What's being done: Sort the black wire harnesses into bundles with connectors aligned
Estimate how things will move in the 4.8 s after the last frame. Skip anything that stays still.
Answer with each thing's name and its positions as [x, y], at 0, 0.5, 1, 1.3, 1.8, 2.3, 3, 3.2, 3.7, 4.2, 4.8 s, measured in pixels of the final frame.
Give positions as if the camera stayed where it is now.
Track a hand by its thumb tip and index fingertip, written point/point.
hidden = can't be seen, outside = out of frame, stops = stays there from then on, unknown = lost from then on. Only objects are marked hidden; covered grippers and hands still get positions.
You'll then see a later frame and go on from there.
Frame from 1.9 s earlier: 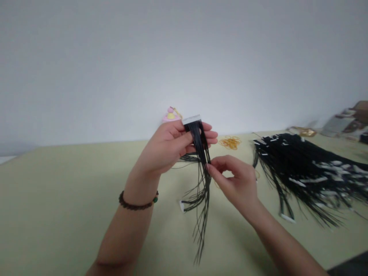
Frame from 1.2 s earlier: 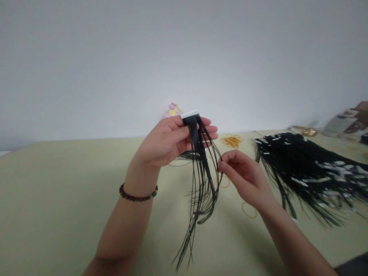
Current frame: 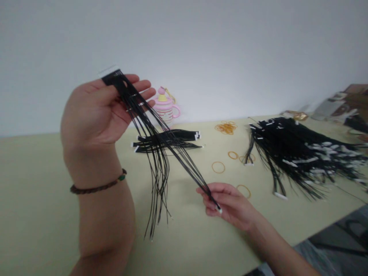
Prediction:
black wire harness with white connectors: [151, 130] [143, 133] [140, 131] [141, 129] [145, 125] [155, 123] [107, 122] [111, 128] [142, 143] [150, 143] [166, 139]
left hand: [133, 82]/[138, 79] [137, 87]/[139, 83] [130, 81]/[130, 83] [130, 82]/[129, 82] [136, 74]/[154, 84] [145, 75]/[159, 73] [84, 71]/[99, 71] [92, 79]/[103, 84] [129, 90]/[138, 97] [138, 91]/[145, 101] [150, 88]/[150, 102]
right hand: [213, 198]/[202, 191] [205, 197]/[200, 192] [203, 204]/[200, 195] [201, 204]/[198, 197] [197, 206]/[193, 204] [171, 212]/[167, 198] [176, 205]/[177, 203] [177, 203]/[183, 203] [178, 204]/[187, 205] [178, 208]/[191, 204] [183, 207]/[188, 206]

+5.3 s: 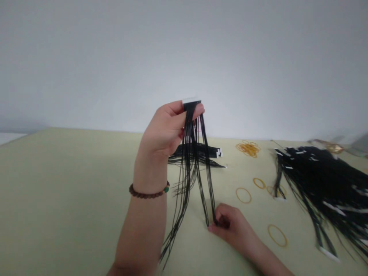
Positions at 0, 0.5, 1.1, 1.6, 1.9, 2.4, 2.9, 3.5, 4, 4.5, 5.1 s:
black wire harness with white connectors: [192, 153] [186, 147] [173, 144] [183, 151] [185, 150] [193, 150] [203, 150] [206, 149] [201, 145] [202, 144] [199, 140]
left hand: [204, 107]/[201, 113] [195, 103]/[196, 108] [168, 96]/[171, 103] [186, 104]/[180, 121] [194, 108]/[198, 122] [204, 102]/[205, 113] [222, 107]/[222, 112] [242, 106]/[238, 113] [240, 105]/[246, 113] [239, 103]/[245, 109] [239, 103]/[251, 115]
right hand: [211, 227]/[220, 227] [210, 226]/[220, 222] [213, 233]/[228, 238] [211, 228]/[223, 232] [212, 227]/[222, 229] [212, 222]/[222, 224] [206, 221]/[217, 220] [205, 219]/[218, 223] [204, 219]/[214, 221] [205, 218]/[214, 220] [207, 220]/[208, 218]

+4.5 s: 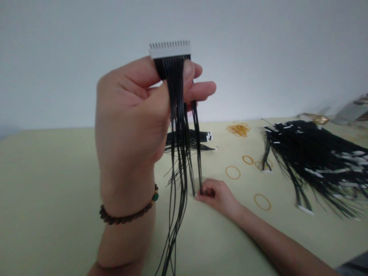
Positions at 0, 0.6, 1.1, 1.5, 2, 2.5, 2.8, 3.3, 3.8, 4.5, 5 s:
black wire harness with white connectors: [181, 127] [176, 123] [172, 121] [175, 123] [175, 129] [196, 145] [195, 147] [193, 146] [188, 142] [177, 134] [178, 125]
left hand: [196, 66]/[204, 73] [197, 66]/[211, 80] [190, 67]/[202, 77] [185, 63]/[197, 74] [179, 64]/[188, 71] [205, 83]/[211, 93] [204, 86]/[211, 93] [203, 79]/[209, 95] [197, 75]/[203, 99] [173, 80]/[174, 85] [164, 68]/[169, 77]
right hand: [196, 198]/[205, 198] [198, 199]/[199, 197] [198, 202]/[203, 198] [198, 198]/[201, 189] [201, 197]/[203, 197] [200, 200]/[201, 200] [202, 174]/[204, 174] [202, 169]/[206, 167] [198, 179]/[200, 176] [200, 194]/[204, 197] [207, 186]/[210, 188]

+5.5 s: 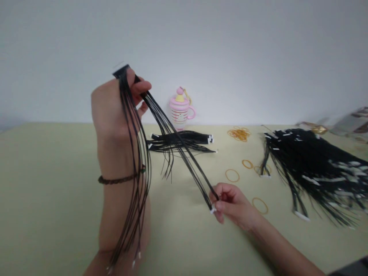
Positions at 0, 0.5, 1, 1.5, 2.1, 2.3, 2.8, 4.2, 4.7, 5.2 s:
black wire harness with white connectors: [156, 119] [176, 133] [179, 132] [188, 136] [199, 141] [201, 142] [201, 142] [198, 114] [202, 116] [208, 122]
left hand: [142, 72]/[142, 82] [150, 81]/[155, 85] [168, 73]/[172, 86] [184, 77]/[193, 88] [224, 84]/[222, 101] [224, 86]/[227, 102] [221, 101]/[229, 102] [181, 64]/[207, 68] [183, 65]/[206, 72] [199, 69]/[216, 82]
right hand: [214, 205]/[218, 202] [186, 210]/[200, 208] [187, 204]/[194, 206] [192, 205]/[195, 201] [210, 155]/[208, 151] [207, 131]/[199, 135] [223, 124]/[212, 130] [199, 200]/[197, 202] [198, 210]/[201, 203] [206, 180]/[206, 173]

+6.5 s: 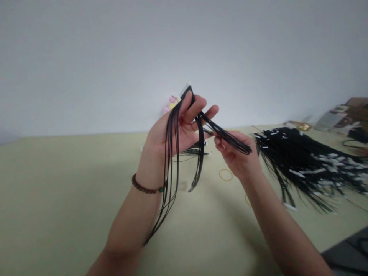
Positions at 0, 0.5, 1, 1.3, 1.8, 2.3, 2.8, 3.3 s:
black wire harness with white connectors: [198, 126] [197, 127] [174, 137] [176, 135] [189, 137] [191, 138] [192, 142] [195, 143]
right hand: [223, 138]/[225, 132] [214, 157]/[215, 143] [197, 201]/[194, 203] [205, 198]/[210, 206] [202, 198]/[198, 202] [207, 190]/[202, 192] [196, 125]/[193, 135] [206, 123]/[202, 133]

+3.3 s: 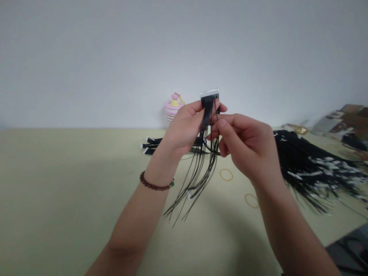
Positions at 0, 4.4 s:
black wire harness with white connectors: [205, 142] [203, 152]
right hand: [219, 123]/[213, 132] [201, 205]/[202, 205]

